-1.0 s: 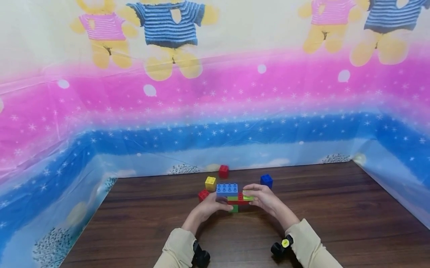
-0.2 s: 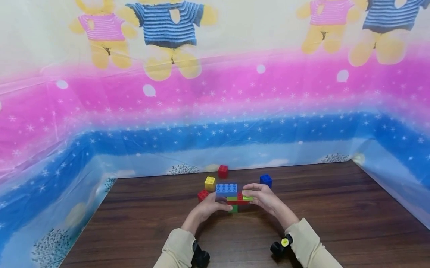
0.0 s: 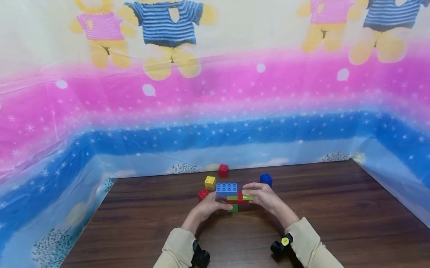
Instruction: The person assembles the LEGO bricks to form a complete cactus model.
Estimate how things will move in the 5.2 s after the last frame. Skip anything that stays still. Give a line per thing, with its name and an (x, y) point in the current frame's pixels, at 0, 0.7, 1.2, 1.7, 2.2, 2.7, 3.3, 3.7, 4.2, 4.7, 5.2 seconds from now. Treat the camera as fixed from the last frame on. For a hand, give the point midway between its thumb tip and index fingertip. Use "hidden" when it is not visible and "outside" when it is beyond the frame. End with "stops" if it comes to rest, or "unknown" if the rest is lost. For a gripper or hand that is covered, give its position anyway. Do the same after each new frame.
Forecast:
red square LEGO brick: (203, 194) (203, 194) (203, 194) (203, 194) (203, 194) (203, 194) (202, 193) (200, 189) (204, 179) (210, 177) (215, 180)
left hand: (227, 196) (227, 196) (225, 198) (211, 191) (201, 186) (201, 191) (203, 191) (202, 188) (205, 179) (211, 177) (215, 181)

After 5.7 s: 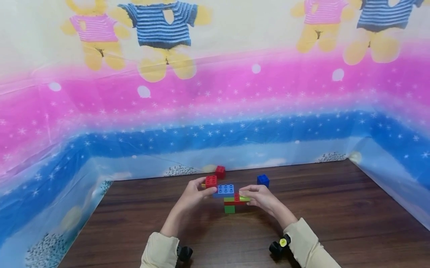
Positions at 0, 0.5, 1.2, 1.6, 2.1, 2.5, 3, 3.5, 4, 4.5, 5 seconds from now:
right hand: (235, 188) (235, 188) (234, 187) (234, 187) (234, 188) (234, 188) (235, 186) (253, 172) (259, 171) (255, 175) (256, 177)

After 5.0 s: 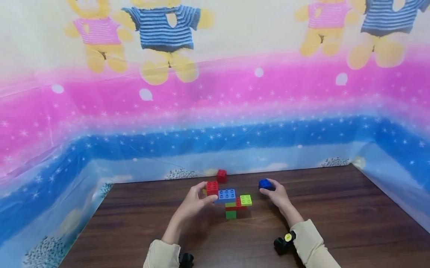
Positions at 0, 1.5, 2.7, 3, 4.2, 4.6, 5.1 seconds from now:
dark blue square LEGO brick: (265, 185) (264, 176) (252, 187) (251, 190) stops
right hand: (258, 181) (258, 172) (244, 184) (244, 187) (240, 190) stops

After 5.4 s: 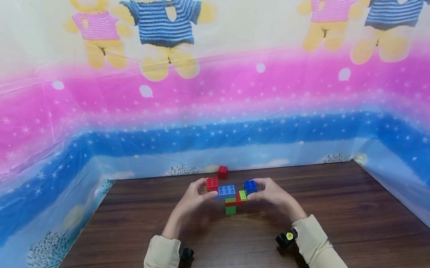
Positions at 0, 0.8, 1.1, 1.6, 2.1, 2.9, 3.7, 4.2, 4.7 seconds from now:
yellow square LEGO brick: (206, 188) (206, 188) (206, 188) (206, 188) (206, 188) (206, 188) (206, 183) (205, 183) (208, 178)
left hand: (212, 186) (211, 184) (210, 184) (203, 186) (201, 179) (204, 181) (204, 183) (203, 181) (203, 177)

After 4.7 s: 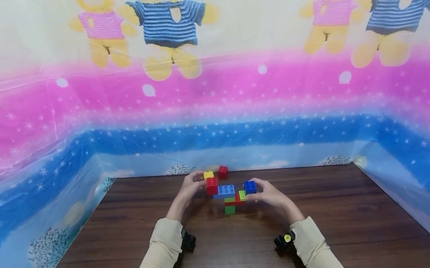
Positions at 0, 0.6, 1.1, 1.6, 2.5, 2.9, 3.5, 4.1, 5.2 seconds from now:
yellow square LEGO brick: (208, 176) (215, 167) (224, 170) (229, 177) (230, 183) stops
left hand: (203, 175) (210, 163) (219, 166) (223, 173) (223, 178) stops

